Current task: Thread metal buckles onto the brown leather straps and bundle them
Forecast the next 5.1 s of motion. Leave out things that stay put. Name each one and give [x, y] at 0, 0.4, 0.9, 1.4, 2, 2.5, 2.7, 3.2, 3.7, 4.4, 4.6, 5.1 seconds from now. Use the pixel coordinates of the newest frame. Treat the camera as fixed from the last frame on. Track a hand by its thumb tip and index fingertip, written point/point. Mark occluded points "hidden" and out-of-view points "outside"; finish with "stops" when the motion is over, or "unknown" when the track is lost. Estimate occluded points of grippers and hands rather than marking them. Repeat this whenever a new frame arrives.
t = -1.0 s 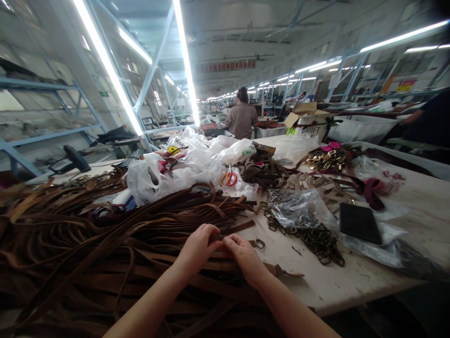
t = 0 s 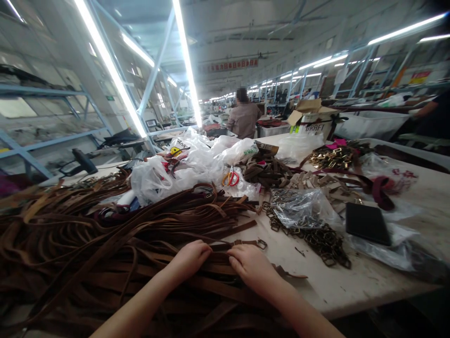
brown leather strap: hidden hidden [226, 253] [232, 254] [218, 228] [221, 235] [226, 241] [225, 245] [220, 241] [207, 245] [211, 243] [227, 244]
metal slider buckle: hidden hidden hidden [270, 230] [228, 242] [224, 242] [225, 250] [233, 244] [222, 240] [209, 240] [213, 241] [222, 243]
left hand: [210, 249]/[213, 251] [208, 242]/[209, 244] [216, 251]/[214, 255] [226, 253]/[227, 253] [217, 232]/[213, 238] [218, 238]/[214, 242] [220, 243]/[218, 245] [222, 243]/[221, 250] [218, 242]/[221, 244] [203, 239]/[204, 243] [211, 245]/[211, 242] [222, 251]/[223, 242]
right hand: [233, 257]/[227, 254] [234, 266]/[227, 264] [280, 237]/[275, 233] [273, 236]/[272, 238] [229, 244]/[231, 246] [227, 241]/[225, 238] [225, 244]/[227, 243] [235, 239]/[236, 241] [216, 244]/[220, 243] [208, 237]/[213, 241] [212, 236]/[214, 242] [236, 241]/[239, 233]

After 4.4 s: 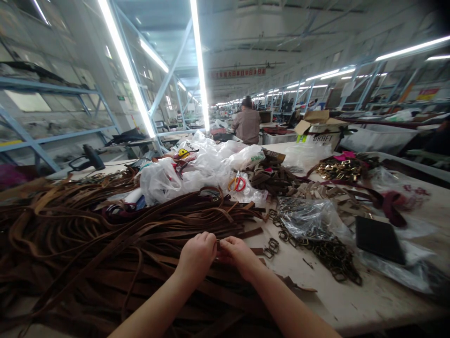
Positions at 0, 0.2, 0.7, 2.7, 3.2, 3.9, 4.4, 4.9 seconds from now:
red and yellow scissors: [238, 183] [238, 183] [238, 183] [241, 176] [248, 231] [232, 249] [237, 254] [242, 259]
brown leather strap: [217, 249] [220, 248] [237, 250] hidden [218, 220] [215, 231] [221, 236] [225, 242]
metal slider buckle: [219, 244] [222, 245] [232, 249] hidden hidden hidden hidden hidden
left hand: [212, 243]/[213, 247] [220, 249]/[220, 247] [232, 256]/[233, 247] unknown
right hand: [218, 241]/[222, 245] [222, 241]/[224, 246] [246, 247]/[248, 240] [240, 183]/[248, 175] [244, 241]/[243, 228] [226, 265]/[221, 247] [228, 267]/[223, 248] [232, 274]/[227, 255]

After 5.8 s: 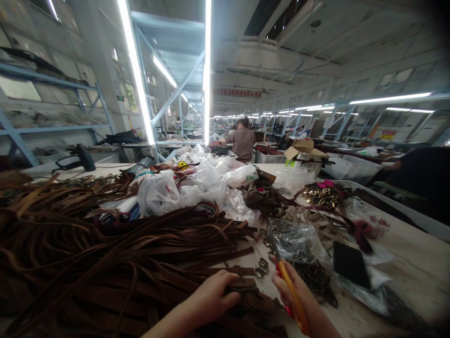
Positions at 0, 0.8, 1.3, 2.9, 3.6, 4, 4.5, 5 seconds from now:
red and yellow scissors: [284, 274] [237, 196] [236, 202] stops
brown leather strap: [243, 271] [224, 265] [224, 265] hidden hidden hidden hidden hidden
brown leather strap: hidden hidden hidden [250, 239] [248, 245] [243, 248] [248, 254] [251, 246]
metal slider buckle: hidden hidden hidden [253, 260] [243, 264] [243, 266] [247, 271] [266, 258]
left hand: [232, 288]/[236, 276] [208, 269]/[212, 263] [211, 261]/[210, 260] [247, 249]/[243, 252] [246, 256]/[240, 260] [241, 260]/[236, 262] [244, 267]/[238, 266] [248, 253]/[243, 263]
right hand: [272, 271]/[272, 262] [236, 197]/[241, 192] [238, 248]/[236, 250] [256, 261]/[256, 264] [248, 258]/[245, 264] [247, 264]/[243, 267] [251, 270]/[246, 261] [271, 256]/[267, 259]

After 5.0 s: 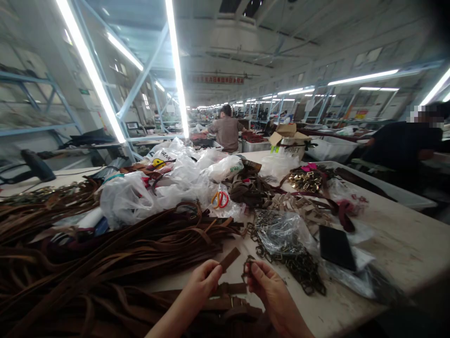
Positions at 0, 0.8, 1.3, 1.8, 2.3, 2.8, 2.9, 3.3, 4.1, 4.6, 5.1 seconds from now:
brown leather strap: [229, 259] [230, 280] [214, 284] [213, 292] [216, 299] [223, 290] [223, 290] [223, 290] [223, 290] hidden hidden
metal slider buckle: [248, 268] [230, 271] [220, 272] [227, 276] [235, 288] [235, 288] [235, 288] [235, 288] [235, 288] hidden hidden
brown leather strap: hidden hidden hidden hidden hidden hidden hidden hidden [224, 275] [223, 280] [223, 286]
metal slider buckle: hidden hidden hidden hidden hidden hidden hidden hidden [250, 256] [223, 269] [221, 274]
left hand: [226, 267]/[222, 277] [234, 279]/[238, 280] [212, 270]/[212, 275] [222, 289]/[226, 278] [206, 286]/[207, 278] [185, 272]/[192, 265] [183, 266]/[192, 259] [193, 256]/[197, 260] [215, 273]/[212, 284] unknown
right hand: [252, 267]/[249, 269] [230, 278]/[234, 282] [219, 272]/[221, 276] [227, 279]/[228, 274] [261, 282]/[259, 275] [230, 290]/[224, 290] [231, 290]/[226, 290] [229, 290]/[224, 286] [254, 259]/[251, 255] [231, 270]/[228, 268] [222, 270]/[219, 278]

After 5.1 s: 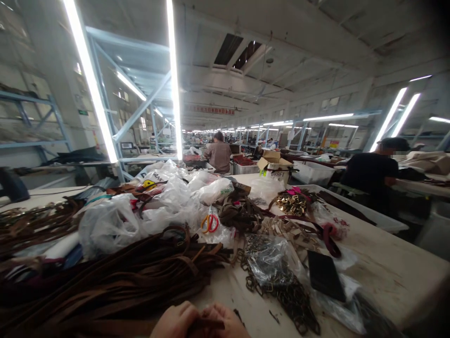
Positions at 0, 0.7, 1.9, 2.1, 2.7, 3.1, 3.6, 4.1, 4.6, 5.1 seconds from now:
brown leather strap: [209, 324] [199, 310] [196, 314] [194, 305] [196, 294] [202, 316] [195, 303] [176, 316] [188, 314] outside
metal slider buckle: [208, 309] [203, 322] [200, 314] [199, 313] [214, 298] [208, 311] [198, 300] [179, 307] [195, 309] [207, 334]
left hand: [201, 328]/[199, 330] [196, 329]/[197, 328] [193, 328]/[195, 331] [194, 321]/[195, 325] [194, 298]/[188, 316] [198, 315]/[192, 331] [194, 300]/[195, 307] [171, 302]/[175, 308] [187, 325]/[190, 313] [171, 329]/outside
right hand: [209, 302]/[205, 315] [206, 312]/[204, 314] unknown

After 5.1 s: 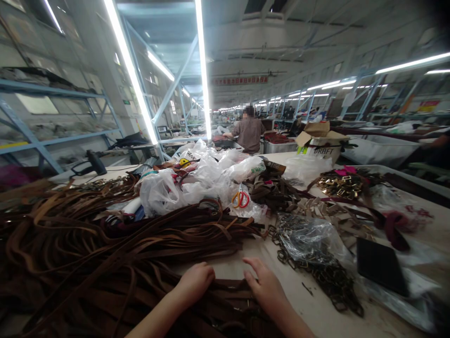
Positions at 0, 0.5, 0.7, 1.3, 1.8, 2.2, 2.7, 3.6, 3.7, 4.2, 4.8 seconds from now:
brown leather strap: hidden hidden hidden [246, 271] [244, 269] [242, 266] [240, 258] [236, 265] [234, 263] [223, 259] [229, 261]
metal slider buckle: hidden hidden hidden hidden [280, 253] [268, 258] [240, 265] [239, 266] [236, 264] [226, 256] hidden
left hand: [211, 274]/[210, 282] [222, 266]/[225, 266] [227, 271]/[234, 266] [243, 271]/[238, 277] [241, 270]/[236, 276] [241, 267]/[234, 274] [239, 260]/[234, 264] [234, 258]/[238, 254] [235, 262]/[238, 263] [221, 253]/[222, 254] [227, 257]/[227, 260]
right hand: [249, 272]/[244, 264] [242, 277]/[239, 272] [245, 265]/[244, 261] [271, 262]/[266, 261] [289, 260]/[280, 261] [275, 264]/[269, 264] [236, 268]/[236, 260] [236, 264]/[236, 266] [232, 262]/[234, 264] [224, 257]/[229, 260] [226, 259]/[230, 264]

